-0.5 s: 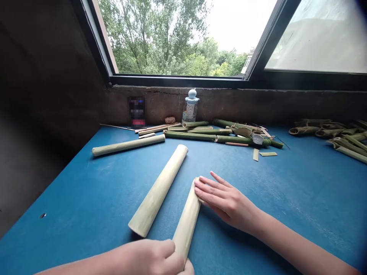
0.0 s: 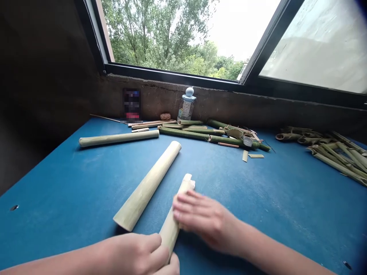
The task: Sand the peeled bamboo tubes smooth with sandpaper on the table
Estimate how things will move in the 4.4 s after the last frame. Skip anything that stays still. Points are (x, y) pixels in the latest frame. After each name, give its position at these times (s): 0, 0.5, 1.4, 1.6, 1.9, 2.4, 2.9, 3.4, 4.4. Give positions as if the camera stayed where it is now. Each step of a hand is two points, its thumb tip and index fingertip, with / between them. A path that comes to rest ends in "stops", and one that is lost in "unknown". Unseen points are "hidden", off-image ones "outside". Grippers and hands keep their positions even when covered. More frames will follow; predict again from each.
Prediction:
short peeled bamboo tube with notched end: (172, 223) (177, 222) (174, 229) (174, 229) (171, 232) (173, 231) (171, 230) (170, 231) (174, 222)
small piece of sandpaper: (179, 212) (172, 228) (183, 200) (171, 241) (171, 228) (191, 187) (186, 194) (170, 217) (188, 177)
right hand: (190, 221)/(176, 213) (184, 228)/(170, 223) (188, 215)/(175, 213) (190, 229)/(176, 223) (187, 222)/(173, 215) (192, 205)/(179, 202) (193, 205)/(179, 203) (187, 220)/(172, 219) (188, 185)/(187, 164)

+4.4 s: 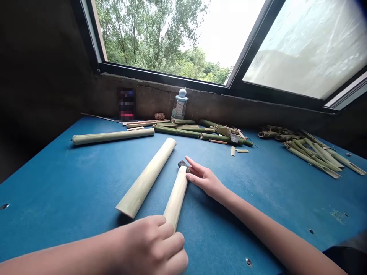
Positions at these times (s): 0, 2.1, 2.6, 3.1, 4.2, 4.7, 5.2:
short peeled bamboo tube with notched end: (174, 205) (170, 204) (171, 205) (173, 207) (174, 196) (170, 194) (160, 193)
small piece of sandpaper: (184, 167) (170, 192) (172, 185) (176, 177) (177, 168) (161, 205) (165, 193)
right hand: (185, 173)/(183, 157) (181, 206)/(164, 204) (182, 189)/(170, 190) (184, 183)/(171, 183) (190, 182)/(174, 176) (178, 213)/(164, 205) (181, 199)/(165, 193)

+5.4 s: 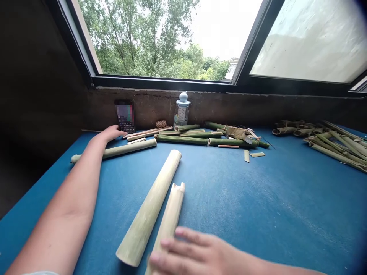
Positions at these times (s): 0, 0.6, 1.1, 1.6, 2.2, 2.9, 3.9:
short peeled bamboo tube with notched end: (167, 233) (171, 236) (177, 230) (177, 228) (180, 229) (180, 225) (178, 224)
small piece of sandpaper: (170, 237) (160, 244) (176, 200) (170, 235) (186, 194) (182, 207) (182, 192)
right hand: outside/(153, 273) (174, 255)/(159, 242) (190, 224)/(172, 215) (190, 247)/(171, 235) (198, 219)/(180, 215) (197, 228)/(180, 228) (197, 209)/(180, 204)

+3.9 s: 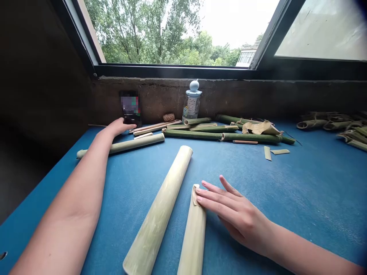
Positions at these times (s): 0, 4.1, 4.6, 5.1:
short peeled bamboo tube with notched end: (194, 237) outside outside outside
small piece of sandpaper: (197, 196) (196, 254) (205, 225) (203, 214)
left hand: (136, 128)/(130, 123) (128, 109)/(125, 120) (131, 103)/(127, 107) outside
right hand: (217, 219)/(196, 212) outside/(192, 269) (224, 237)/(199, 228) (221, 224)/(198, 208)

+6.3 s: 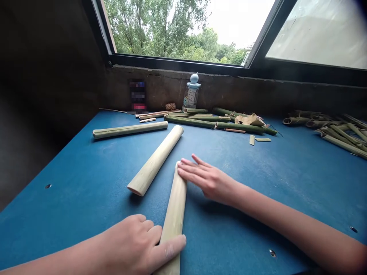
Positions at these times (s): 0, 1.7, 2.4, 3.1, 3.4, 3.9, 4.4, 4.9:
short peeled bamboo tube with notched end: (175, 214) (170, 199) (194, 168) (175, 167) (171, 165) (169, 164) (169, 161) (166, 155)
small piece of sandpaper: (182, 169) (171, 181) (180, 162) (187, 148) (189, 143) (181, 149) (179, 149) (172, 155)
left hand: outside/(182, 247) (161, 233)/(170, 221) (193, 196)/(198, 179) (168, 187)/(152, 184) (163, 183)/(145, 186) (159, 181)/(143, 186) (161, 177)/(157, 168) (155, 168)/(146, 174)
right hand: (197, 182)/(178, 178) (184, 193)/(168, 187) (211, 150)/(198, 147) (193, 158)/(180, 151) (196, 156)/(178, 152) (196, 150)/(181, 146) (194, 149)/(179, 145) (184, 150)/(171, 145)

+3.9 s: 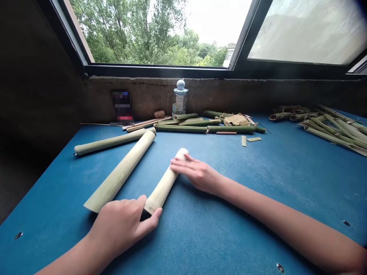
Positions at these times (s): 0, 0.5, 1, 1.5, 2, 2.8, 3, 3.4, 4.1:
short peeled bamboo tube with notched end: (164, 185) (164, 183) (159, 177) (163, 183) stops
small piece of sandpaper: (175, 166) (173, 166) (166, 174) (159, 184) (171, 169) hidden hidden hidden (166, 171)
left hand: (155, 208)/(138, 216) (156, 205)/(151, 193) (148, 195)/(140, 202) (155, 204)/(143, 203) (117, 106)/(113, 95) (122, 127)/(126, 123) (119, 130)/(125, 125) stops
right hand: (191, 165)/(174, 162) (189, 164)/(172, 161) (179, 168)/(164, 164) (173, 182)/(159, 176) (178, 182)/(163, 176) (179, 174)/(165, 169) (178, 180)/(163, 176) (182, 173)/(165, 168) (180, 174)/(165, 170)

